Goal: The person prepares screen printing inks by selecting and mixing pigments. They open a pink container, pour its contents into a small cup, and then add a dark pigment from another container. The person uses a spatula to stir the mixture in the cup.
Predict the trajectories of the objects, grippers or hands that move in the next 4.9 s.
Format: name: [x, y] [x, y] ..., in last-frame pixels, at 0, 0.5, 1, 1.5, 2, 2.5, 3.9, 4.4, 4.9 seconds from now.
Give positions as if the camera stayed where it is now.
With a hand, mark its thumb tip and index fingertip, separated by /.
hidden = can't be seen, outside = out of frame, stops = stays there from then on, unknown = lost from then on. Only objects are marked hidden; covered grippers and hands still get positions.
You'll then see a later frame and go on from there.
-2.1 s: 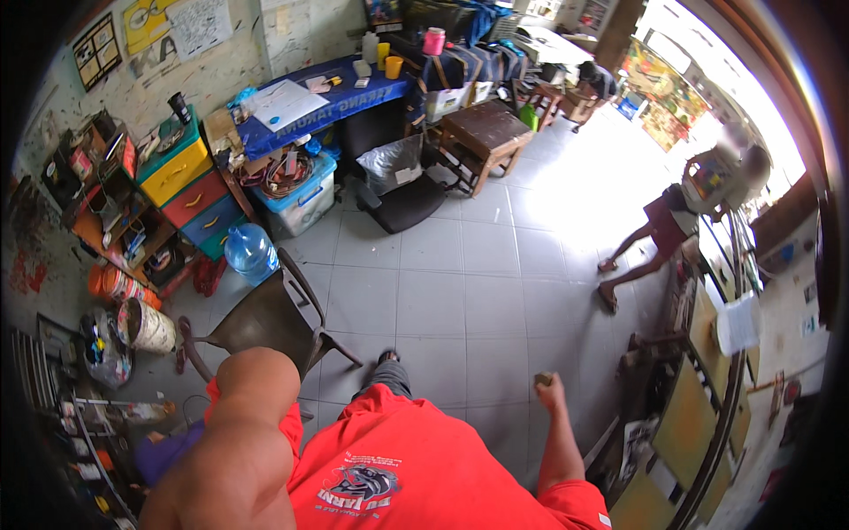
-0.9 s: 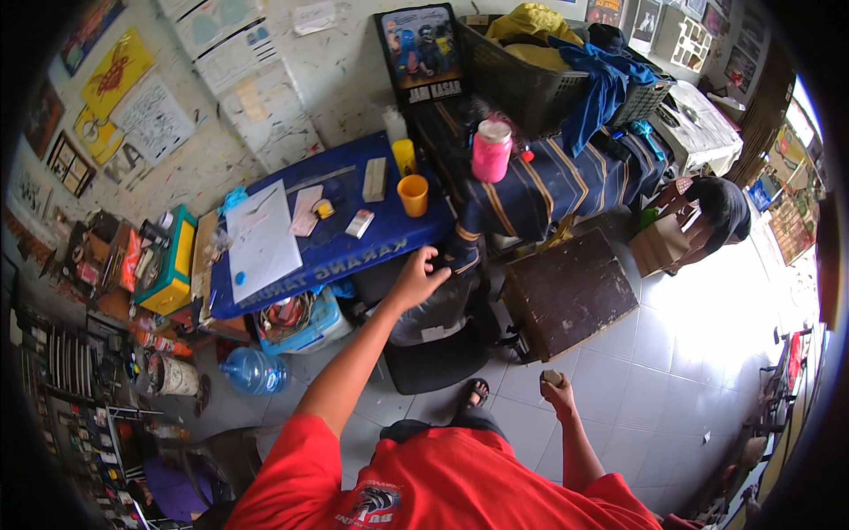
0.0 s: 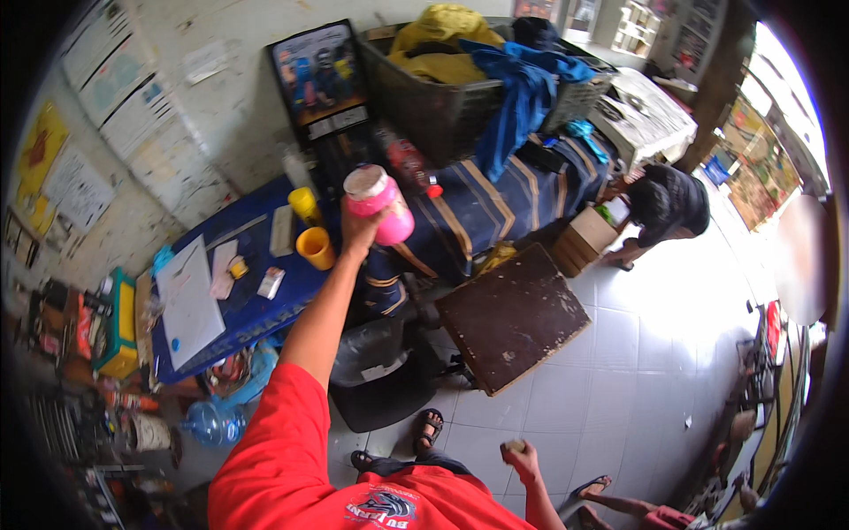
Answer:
pink ink jar with tape label: [381, 208] [295, 492] outside hidden hidden hidden hidden hidden hidden
stained white jar lid: [366, 183] [251, 504] hidden hidden hidden hidden hidden hidden hidden
small olive-brown scrap: [513, 447] [377, 483] hidden hidden hidden hidden hidden hidden hidden
left hand: [393, 209]/[366, 187] [315, 515]/[263, 472] unknown
right hand: [505, 452]/[508, 446] [368, 467]/[349, 470] outside unknown

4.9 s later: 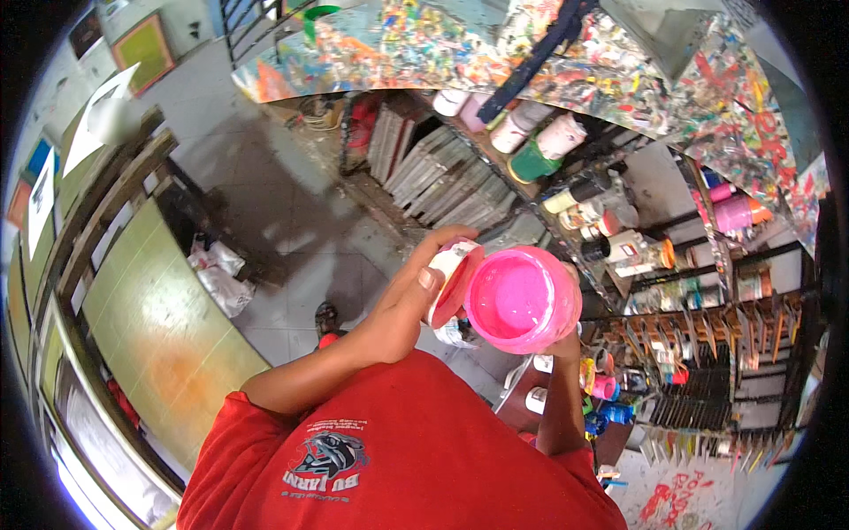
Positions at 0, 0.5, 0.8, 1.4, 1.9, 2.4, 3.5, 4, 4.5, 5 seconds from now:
pink ink jar with tape label: [525, 299] [545, 293] [542, 281] [569, 291] [587, 293] [542, 303] [463, 291] [474, 288] [487, 301] [490, 283]
stained white jar lid: [452, 282] [474, 251] [459, 260] [486, 271] [490, 266] [465, 262] [457, 256] [463, 241] [506, 266] [489, 231]
left hand: [417, 257]/[466, 234] [454, 220]/[495, 216] [439, 227]/[483, 232] [470, 237]/[510, 246] [473, 232]/[511, 247] [455, 226]/[484, 238] [461, 272]/[473, 217] [485, 237]/[476, 213] [495, 291]/[525, 249] [497, 234]/[503, 214]
right hand: [527, 360]/[558, 271] [554, 346]/[593, 255] [568, 340]/[600, 249] [598, 351]/[629, 251] [603, 349]/[635, 258] [539, 349]/[557, 288] [447, 339]/[462, 276] [443, 328]/[494, 294] [483, 323]/[473, 285] [476, 324]/[494, 284]

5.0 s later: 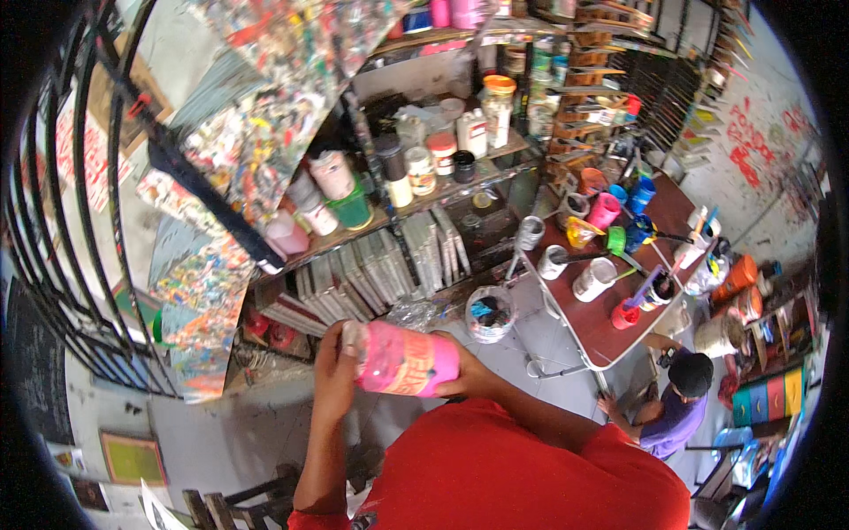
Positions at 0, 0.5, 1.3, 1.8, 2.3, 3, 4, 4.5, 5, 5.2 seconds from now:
pink ink jar with tape label: [405, 360] [421, 292] [367, 277] [402, 258] [467, 270] [505, 300] [479, 293] [482, 295] [489, 297] [494, 290]
stained white jar lid: [353, 350] [387, 267] [338, 262] [402, 246] [487, 254] [533, 288] [495, 280] [496, 283] stops
pale pink bottle with black plastic top: [332, 172] [332, 172] [332, 172] [332, 172] [332, 172] [328, 171] [340, 351] [343, 342] [331, 270] [318, 219]
left hand: [355, 349]/[347, 323] [396, 291]/[367, 245] [371, 287]/[334, 270] [428, 275]/[385, 237] [396, 231]/[368, 209] [343, 174]/[305, 169] [360, 360]/[327, 356] [361, 353]/[330, 350] [346, 285]/[316, 276] [331, 232]/[299, 222]
right hand: [436, 390]/[419, 340] [461, 306]/[425, 313] [486, 217]/[480, 201] [410, 295]/[407, 244] [461, 297]/[469, 264] [493, 325]/[511, 299] [476, 318]/[483, 287] [477, 321]/[485, 288] [484, 320]/[496, 292] [485, 313]/[499, 284]

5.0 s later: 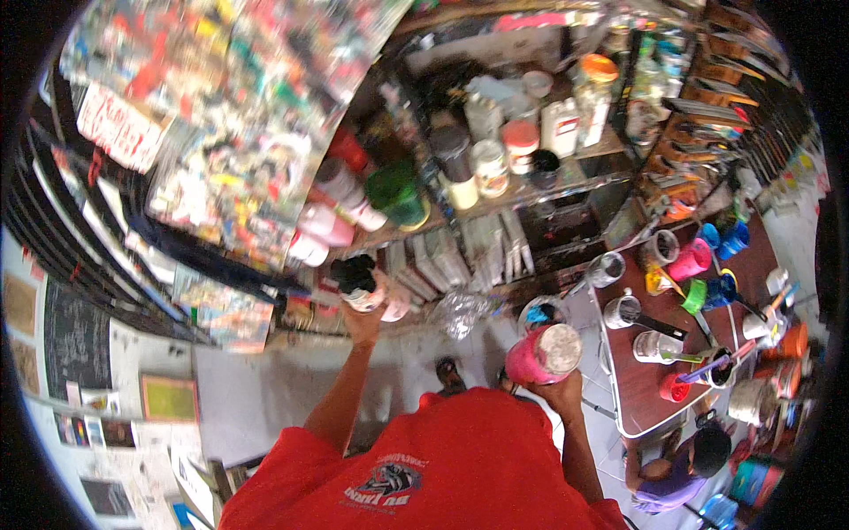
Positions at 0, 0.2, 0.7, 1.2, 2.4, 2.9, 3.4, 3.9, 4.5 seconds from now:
pink ink jar with tape label: [539, 356] [551, 357] [557, 370] [574, 379] [598, 386] [549, 199] [515, 112] [524, 111] [516, 113]
stained white jar lid: [558, 347] [567, 349] [580, 364] [591, 382] [611, 385] [559, 182] [514, 92] [524, 92] [516, 90]
pale pink bottle with black plastic top: [367, 288] [355, 229] [384, 250] [413, 324] [484, 325] [376, 360] [347, 366] [375, 326] [436, 265]
left hand: [385, 300]/[353, 285] [371, 242]/[335, 225] [406, 265]/[368, 242] [419, 340]/[393, 309] [491, 353]/[469, 312] [382, 367]/[378, 354] [367, 373]/[346, 366] [402, 345]/[368, 327] [449, 299]/[419, 253]
right hand: [525, 384]/[548, 349] [528, 380]/[553, 346] [536, 392]/[562, 364] [545, 389]/[582, 377] [600, 394]/[603, 381] [535, 222]/[563, 201] [507, 135]/[537, 119] [520, 138]/[549, 118] [449, 315]/[455, 271]

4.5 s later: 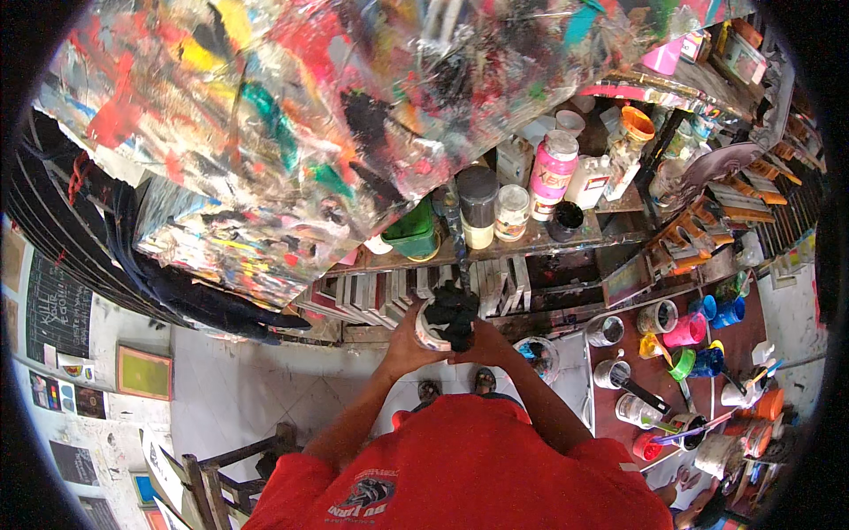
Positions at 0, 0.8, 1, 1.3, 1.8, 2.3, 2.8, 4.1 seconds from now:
pale pink bottle with black plastic top: [447, 321] [492, 343] [500, 353] [511, 365] [499, 339] [427, 241] [429, 225] [434, 235]
green square plastic container: [413, 231] [413, 231] [410, 231] [407, 226] [383, 307] [345, 416] [343, 421] [464, 339]
left hand: [453, 353]/[429, 301] [399, 259]/[400, 262] [378, 236]/[390, 245] [387, 235]/[390, 240] [375, 338]/[370, 331] [335, 442]/[333, 439] [353, 453]/[337, 443] [422, 337]/[423, 340]
right hand: [449, 363]/[460, 318] [474, 377]/[487, 341] [482, 383]/[498, 346] [497, 392]/[510, 362] [483, 366]/[498, 337] [416, 266]/[438, 248] [417, 239]/[443, 232] [448, 378]/[500, 334]

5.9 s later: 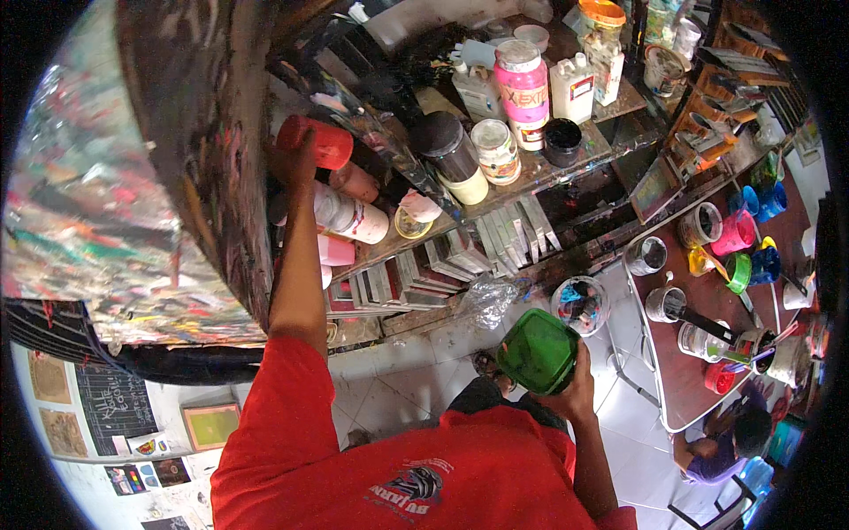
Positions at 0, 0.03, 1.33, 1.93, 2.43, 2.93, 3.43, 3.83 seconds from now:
green square plastic container: [539, 351] [538, 350] [424, 265] [361, 213] hidden hidden hidden [360, 154]
red cylindrical container: [316, 142] [318, 142] [356, 413] [366, 439] [371, 440] [375, 441] [337, 369] [327, 267]
left hand: [312, 134]/[279, 131] [315, 134]/[282, 131] [368, 415]/[322, 404] [381, 441]/[343, 436] [388, 446]/[351, 444] [384, 452]/[353, 448] [358, 373]/[316, 359] [343, 262]/[293, 249]
right hand: [532, 394]/[581, 336] [531, 393]/[580, 334] [444, 301]/[453, 232] [346, 194]/[364, 145] [389, 155]/[396, 133] [385, 162]/[391, 143] [336, 145]/[334, 122] [426, 270]/[423, 242]

